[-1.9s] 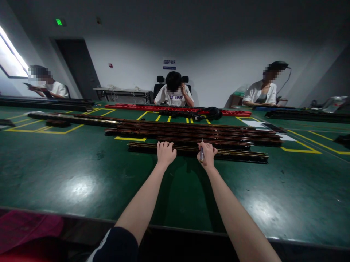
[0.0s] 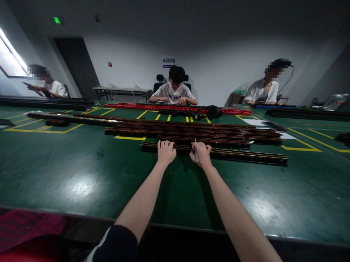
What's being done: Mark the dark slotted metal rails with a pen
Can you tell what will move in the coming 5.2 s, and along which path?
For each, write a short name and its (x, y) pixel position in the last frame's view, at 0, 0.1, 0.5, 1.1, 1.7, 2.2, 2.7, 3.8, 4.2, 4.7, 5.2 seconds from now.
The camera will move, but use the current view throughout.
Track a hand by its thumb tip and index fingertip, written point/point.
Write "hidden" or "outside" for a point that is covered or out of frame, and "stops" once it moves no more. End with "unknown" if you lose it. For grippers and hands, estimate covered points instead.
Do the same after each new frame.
bundle of dark slotted metal rails: (212, 154) (212, 154) (220, 154) (221, 155) (223, 155) (223, 156) stops
silver marking pen: (196, 152) (196, 152) (196, 152) (194, 153) (196, 153) (199, 152) (201, 153) (174, 134) (176, 137) (175, 138) (172, 140)
left hand: (173, 147)/(175, 144) (173, 147)/(175, 144) (173, 148)/(175, 144) (172, 147)/(174, 145) (174, 145)/(176, 147) (159, 143)/(160, 143) (156, 145)/(158, 147) stops
right hand: (193, 154)/(192, 151) (193, 153)/(192, 151) (197, 157)/(192, 150) (189, 152)/(192, 152) (194, 153)/(193, 151) (196, 154)/(195, 152) (198, 155)/(197, 152) (167, 136)/(167, 140) (169, 138)/(171, 140) (169, 136)/(170, 141) (166, 141)/(167, 142)

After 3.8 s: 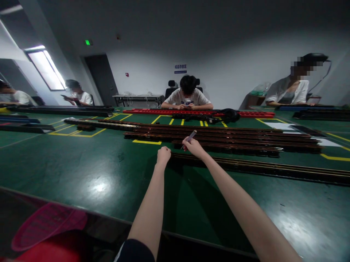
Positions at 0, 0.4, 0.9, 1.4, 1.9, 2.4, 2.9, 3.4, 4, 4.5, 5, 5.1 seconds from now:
silver marking pen: (190, 139) (192, 143) (191, 144) (189, 145) (190, 145) (191, 144) (189, 145) (194, 142) stops
left hand: (168, 151)/(171, 153) (169, 151)/(172, 152) (169, 150)/(172, 152) (170, 151)/(172, 153) (170, 151)/(172, 153) (170, 150)/(172, 152) (170, 150)/(172, 152) (170, 151)/(172, 152) (170, 151)/(173, 152) (176, 151)/(179, 153) stops
right hand: (183, 141)/(183, 145) (185, 143)/(186, 145) (185, 141)/(185, 146) (183, 146)/(183, 147) (185, 145)/(185, 147) (185, 144)/(185, 147) (183, 145)/(184, 146) (189, 138)/(189, 144) (191, 142)/(190, 147) (191, 140)/(192, 146) stops

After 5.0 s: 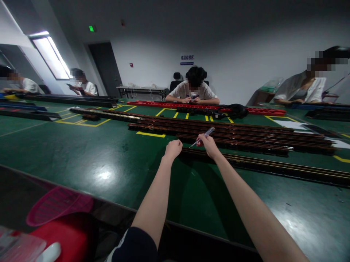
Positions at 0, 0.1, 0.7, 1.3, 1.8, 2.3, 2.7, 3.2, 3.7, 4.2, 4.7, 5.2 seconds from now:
silver marking pen: (202, 137) (202, 137) (207, 137) (209, 138) (210, 138) (211, 138) (211, 138) (211, 138) (213, 138) stops
left hand: (181, 145)/(183, 148) (180, 144)/(183, 148) (186, 144)/(186, 149) (188, 144)/(187, 150) (188, 144)/(187, 150) (188, 144)/(187, 151) (188, 144)/(188, 150) (193, 145)/(191, 152) (192, 145)/(190, 151) (187, 144)/(186, 152) (192, 145)/(191, 150) (193, 144)/(192, 151)
right hand: (197, 134)/(198, 140) (197, 134)/(198, 140) (201, 134)/(202, 140) (203, 134)/(203, 141) (205, 133)/(204, 141) (206, 134)/(207, 140) (204, 134)/(207, 140) (203, 135)/(206, 140) (205, 135)/(207, 140) stops

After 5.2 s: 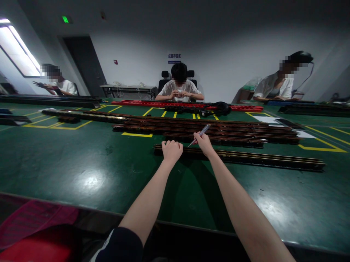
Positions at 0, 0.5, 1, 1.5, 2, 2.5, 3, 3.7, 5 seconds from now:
bundle of dark slotted metal rails: (230, 157) (227, 157) (224, 156) (225, 157) (224, 157) (225, 157) (225, 157) (215, 155) (215, 156)
left hand: (180, 142)/(179, 149) (177, 142)/(176, 149) (174, 141)/(174, 149) (182, 143)/(181, 149) (182, 143)/(182, 149) (182, 143)/(181, 149) (182, 143)/(181, 148) (172, 141)/(172, 148) (173, 142)/(173, 149)

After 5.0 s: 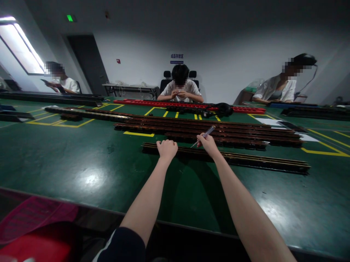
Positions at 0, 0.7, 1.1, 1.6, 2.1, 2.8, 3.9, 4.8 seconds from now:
bundle of dark slotted metal rails: (217, 157) (216, 157) (216, 157) (216, 157) (211, 156) (206, 156) (204, 156) (203, 155)
left hand: (174, 142)/(174, 149) (175, 142)/(175, 149) (177, 142)/(176, 148) (187, 144)/(185, 149) (182, 143)/(181, 149) (176, 142)/(177, 150) (174, 142)/(174, 150) (183, 143)/(182, 150)

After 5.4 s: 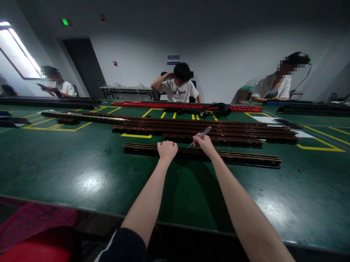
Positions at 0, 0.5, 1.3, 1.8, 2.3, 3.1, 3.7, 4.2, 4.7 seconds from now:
bundle of dark slotted metal rails: (195, 154) (195, 154) (192, 154) (191, 154) (186, 154) (186, 154) (182, 153) stops
left hand: (174, 143)/(175, 150) (174, 142)/(175, 151) (172, 142)/(173, 148) (180, 143)/(179, 149) (174, 143)/(174, 150) (173, 143)/(174, 150) (170, 142)/(171, 150) (182, 145)/(180, 150) (180, 144)/(179, 150)

